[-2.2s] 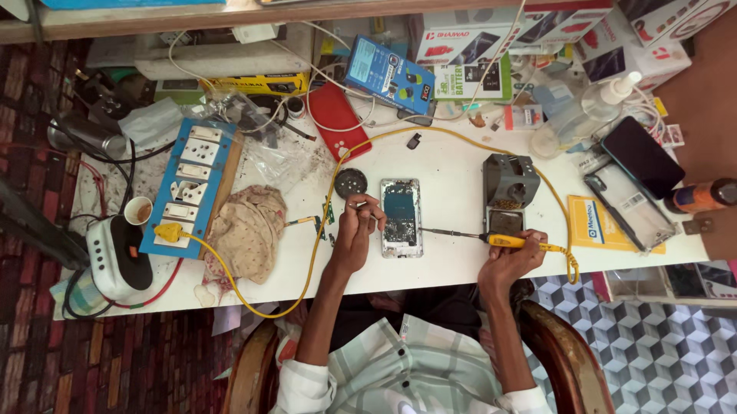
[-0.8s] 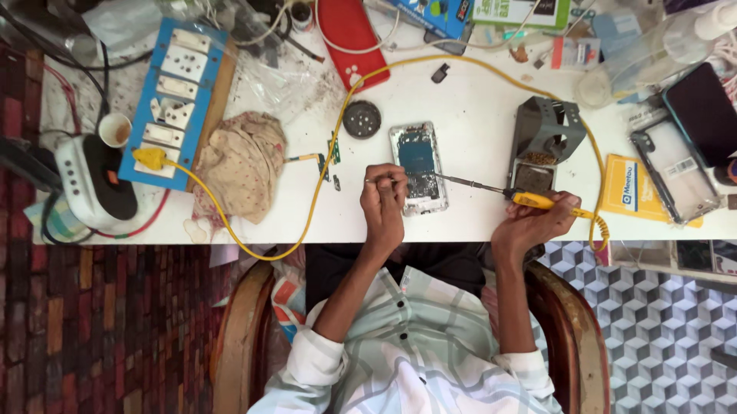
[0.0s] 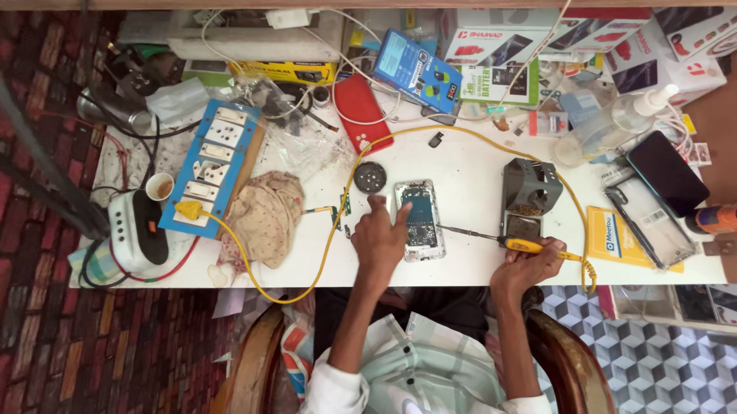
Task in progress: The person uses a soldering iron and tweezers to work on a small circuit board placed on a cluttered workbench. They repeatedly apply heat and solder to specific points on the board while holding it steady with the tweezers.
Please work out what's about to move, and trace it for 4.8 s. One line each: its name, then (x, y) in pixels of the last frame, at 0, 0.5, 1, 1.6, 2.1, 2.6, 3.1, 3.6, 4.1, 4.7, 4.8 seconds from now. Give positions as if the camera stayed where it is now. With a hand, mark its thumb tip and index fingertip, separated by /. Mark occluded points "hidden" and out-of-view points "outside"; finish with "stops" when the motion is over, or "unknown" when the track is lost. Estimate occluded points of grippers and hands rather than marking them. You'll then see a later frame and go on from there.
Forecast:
yellow soldering iron: (512, 244) (513, 244) (505, 244) (503, 244) (502, 243) (502, 243) (501, 245) (502, 247) (497, 247) (500, 246) (503, 245)
metal tweezers: (390, 227) (390, 220) (390, 212) (389, 213) (392, 217) (403, 231) (391, 219) (393, 219) (401, 226) stops
left hand: (410, 204)/(383, 198) (408, 200)/(380, 192) (387, 201)/(399, 208) (385, 205)/(395, 215) (388, 209)/(400, 219) (411, 226)/(424, 227) (392, 214)/(401, 215) (392, 215)/(405, 213) (404, 217)/(424, 216) (399, 223)/(421, 225) (398, 224)/(419, 227)
right hand: (565, 245)/(544, 245) (565, 245)/(541, 247) (556, 241)/(533, 244) (554, 239)/(533, 243) (550, 238)/(529, 243) (547, 236)/(530, 243) (544, 238)/(526, 243) (544, 237)/(529, 247) (536, 237)/(525, 253) (542, 236)/(528, 251) (547, 238)/(528, 246)

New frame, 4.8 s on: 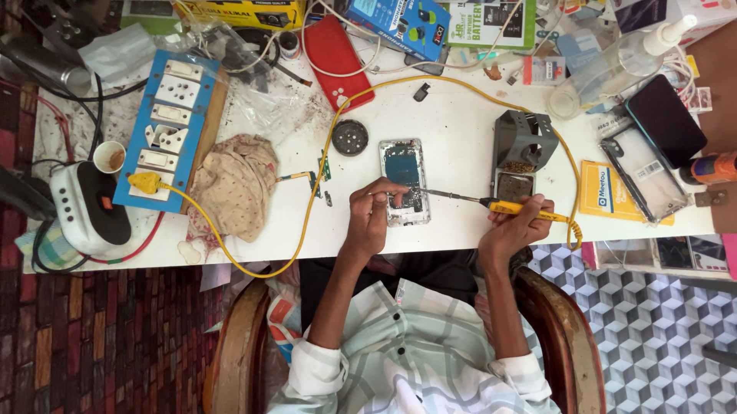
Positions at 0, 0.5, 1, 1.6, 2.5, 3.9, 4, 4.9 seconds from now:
yellow soldering iron: (495, 206) (490, 201) (491, 199) (491, 199) (492, 201) (491, 204) (491, 203) (462, 249)
right hand: (542, 197)/(521, 206) (536, 190)/(516, 203) (534, 188)/(516, 199) (535, 188)/(518, 199) (536, 190)/(518, 202) (534, 191)/(517, 206) (533, 190)/(514, 204) (468, 272)/(480, 260)

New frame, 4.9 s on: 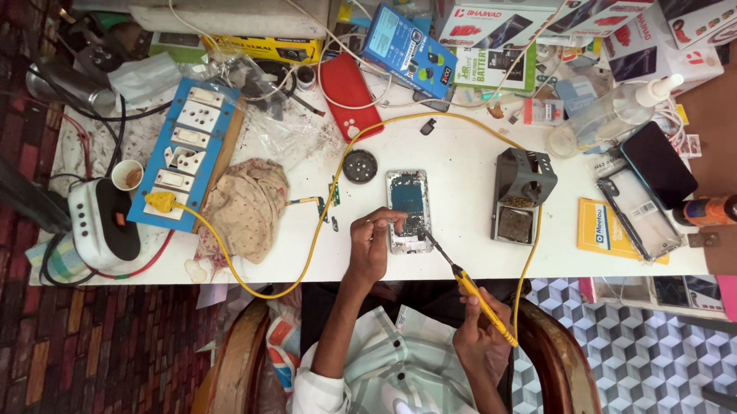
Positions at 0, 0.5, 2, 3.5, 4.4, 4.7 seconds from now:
yellow soldering iron: (465, 281) (491, 270) (498, 230) (494, 227) (494, 233) (496, 227)
right hand: (471, 304)/(482, 292) (520, 282)/(512, 278) (538, 227)/(515, 228) (532, 223)/(512, 226) stops

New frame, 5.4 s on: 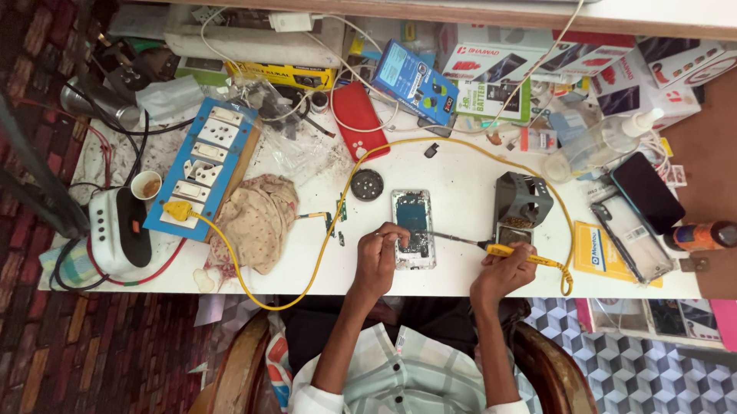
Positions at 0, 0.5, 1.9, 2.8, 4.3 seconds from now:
yellow soldering iron: (493, 248) (491, 250) (492, 252) (499, 274) (489, 274)
right hand: (531, 245)/(507, 248) (527, 247)/(506, 250) (526, 250)/(507, 254) (523, 278)/(518, 279) (517, 273)/(509, 275)

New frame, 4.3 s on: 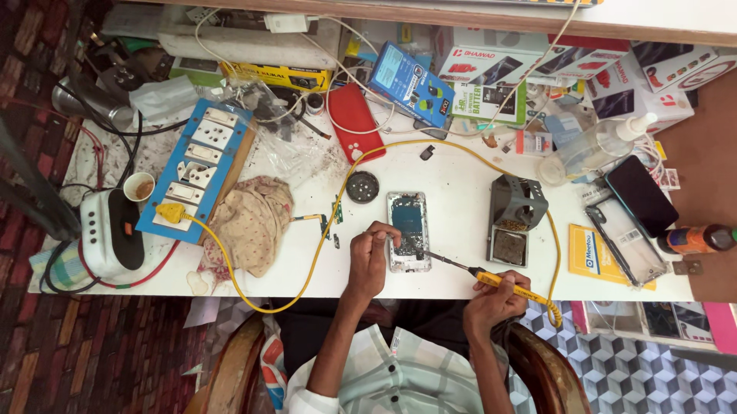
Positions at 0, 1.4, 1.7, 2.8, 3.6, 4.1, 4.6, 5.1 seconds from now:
yellow soldering iron: (484, 276) (486, 253) (486, 255) (484, 254) (484, 254) (486, 254) (485, 258) (487, 261)
right hand: (512, 275)/(503, 277) (522, 251)/(509, 254) (524, 252)/(506, 256) (518, 249)/(500, 254) (520, 250)/(501, 255) (521, 251)/(501, 255) (521, 256)/(504, 260) (519, 259)/(501, 263)

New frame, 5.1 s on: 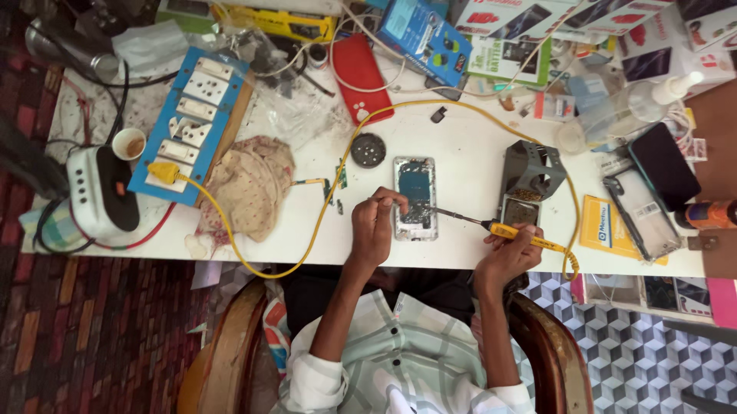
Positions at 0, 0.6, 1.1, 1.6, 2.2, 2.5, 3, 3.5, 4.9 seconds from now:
yellow soldering iron: (497, 229) (488, 256) (490, 244) (490, 243) (490, 247) (490, 245) (481, 262) (475, 270) (475, 265)
left hand: (389, 195)/(404, 207) (387, 196)/(404, 208) (387, 197)/(404, 208) (387, 195)/(404, 205) (387, 193)/(402, 207) (386, 193)/(402, 206) (386, 195)/(402, 207) (394, 203)/(409, 208) (432, 294)/(467, 279)
right hand: (532, 227)/(513, 231) (521, 262)/(505, 262) (521, 252)/(508, 249) (521, 248)/(507, 247) (522, 251)/(508, 250) (522, 248)/(505, 248) (501, 272)/(498, 267) (488, 281)/(491, 280) (491, 272)/(494, 275)

